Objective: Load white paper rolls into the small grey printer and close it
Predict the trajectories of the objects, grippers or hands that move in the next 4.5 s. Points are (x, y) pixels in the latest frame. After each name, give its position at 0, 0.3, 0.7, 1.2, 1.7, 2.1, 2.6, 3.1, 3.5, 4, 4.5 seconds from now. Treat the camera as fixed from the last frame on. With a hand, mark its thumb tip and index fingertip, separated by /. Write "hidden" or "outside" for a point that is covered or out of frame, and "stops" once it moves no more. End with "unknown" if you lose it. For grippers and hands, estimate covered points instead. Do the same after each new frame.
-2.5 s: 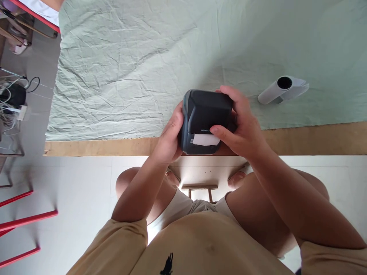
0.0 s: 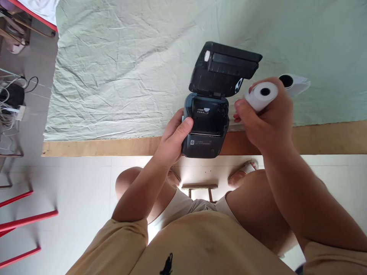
thick white paper roll with narrow core: (235, 106) (243, 99) (237, 101) stops
thin white paper roll with wide black core: (285, 83) (285, 83) (285, 83) (263, 94) (249, 110) (207, 116) (211, 117) (207, 119) (207, 119) (205, 122) (208, 125)
left hand: (194, 112)/(200, 117) (192, 112)/(200, 117) (194, 112)/(200, 118) (192, 113)/(200, 118) (191, 116)/(200, 119) (192, 118)/(201, 117) (193, 119)/(201, 119) (193, 119)/(202, 120) (191, 121)/(202, 118) (189, 132)/(190, 97) (201, 144)/(188, 94)

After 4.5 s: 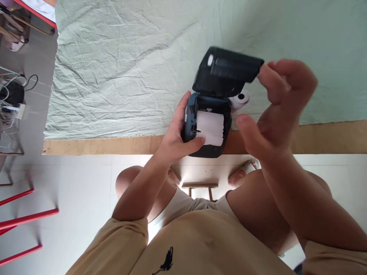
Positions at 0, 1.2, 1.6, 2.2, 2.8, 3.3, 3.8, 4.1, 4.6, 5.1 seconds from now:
thick white paper roll with narrow core: (239, 100) (239, 100) (239, 100) (239, 100) (239, 100) (239, 100) (239, 100) (239, 100) (241, 107) (243, 105)
thin white paper roll with wide black core: (210, 124) hidden hidden (208, 121) (211, 121) (321, 78) (280, 89) (278, 86) stops
left hand: (202, 143)/(189, 92) (182, 110)/(200, 104) (184, 100)/(195, 116) (192, 111)/(199, 119) (197, 112)/(201, 122) (196, 106)/(199, 119) (193, 103)/(199, 118) (192, 103)/(200, 118) (192, 106)/(202, 115) (189, 108)/(201, 116)
right hand: (245, 120)/(268, 70) (211, 124)/(239, 139) (209, 134)/(232, 140) (241, 114)/(246, 129) (215, 125)/(214, 125) (298, 79)/(299, 80) (254, 102)/(280, 75) (252, 107)/(265, 86) (234, 116)/(232, 101) (234, 114)/(235, 93)

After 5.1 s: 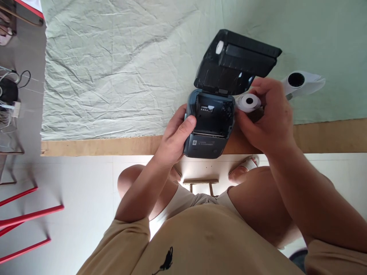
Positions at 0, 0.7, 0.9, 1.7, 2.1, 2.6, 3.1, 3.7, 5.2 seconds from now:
thick white paper roll with narrow core: (247, 103) (263, 98) (269, 101) (208, 123) (213, 122) hidden hidden hidden (214, 121)
left hand: (191, 109)/(203, 115) (192, 112)/(204, 117) (191, 110)/(204, 115) (193, 121)/(201, 104) (206, 136)/(195, 92) (204, 140)/(191, 90) (202, 124)/(203, 104) (171, 99)/(199, 115) (201, 115)/(203, 123)
right hand: (237, 112)/(238, 91) (241, 108)/(267, 73) (242, 115)/(274, 81) (206, 138)/(207, 135) (239, 119)/(243, 102) (234, 123)/(220, 97) (214, 130)/(213, 97) (212, 139)/(218, 90) (218, 120)/(215, 118)

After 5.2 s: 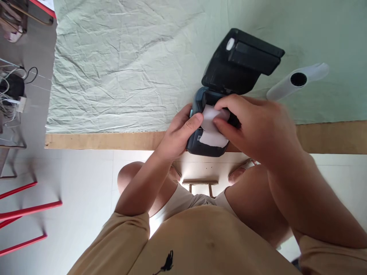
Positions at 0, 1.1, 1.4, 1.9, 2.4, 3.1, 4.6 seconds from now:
thick white paper roll with narrow core: (216, 118) (244, 97) stops
thin white paper roll with wide black core: (288, 86) (288, 86) (288, 86) (274, 83) (275, 86) hidden (213, 120)
left hand: (204, 109)/(206, 119) (199, 99)/(203, 108) (198, 100)/(202, 107) (199, 100)/(204, 109) (199, 100)/(204, 108) (201, 100)/(203, 111) (213, 130)/(197, 90)
right hand: (221, 116)/(217, 116) (241, 109)/(250, 86) (269, 96)/(294, 68) (260, 102)/(265, 77) (263, 104)/(268, 73) (275, 94)/(327, 38) (253, 111)/(261, 76)

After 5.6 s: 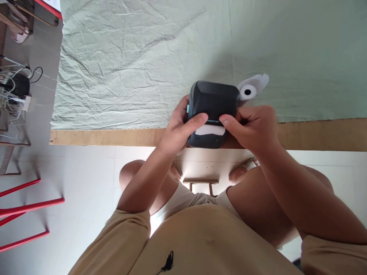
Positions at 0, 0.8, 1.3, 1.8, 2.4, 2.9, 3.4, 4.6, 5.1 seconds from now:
thin white paper roll with wide black core: hidden hidden hidden hidden hidden hidden hidden (208, 117) (266, 105)
left hand: (207, 108)/(203, 103) (199, 107)/(202, 103) (200, 96)/(209, 100) (206, 103)/(207, 112) (208, 106)/(206, 107) (209, 108)/(204, 106) (181, 88)/(194, 112) (199, 101)/(208, 108) (201, 99)/(199, 112)
right hand: (211, 116)/(241, 132) (209, 110)/(238, 130) (209, 106)/(245, 128) (218, 104)/(236, 130) (218, 111)/(245, 133) unknown

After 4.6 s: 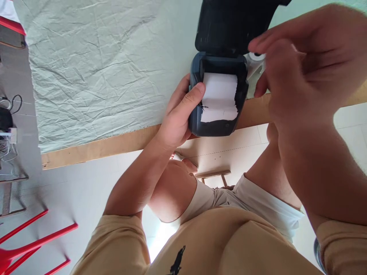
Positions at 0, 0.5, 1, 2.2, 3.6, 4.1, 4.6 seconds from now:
thick white paper roll with narrow core: (256, 60) (256, 60) (256, 60) (263, 59) (245, 70) (221, 90) (224, 96)
thin white paper roll with wide black core: (220, 88) (287, 60) (326, 44) (322, 41) stops
left hand: (202, 75)/(214, 81) (205, 69)/(206, 87) (201, 77)/(213, 83) (203, 80)/(213, 79) (207, 73)/(209, 85) (204, 77)/(209, 84) (221, 106)/(205, 53)

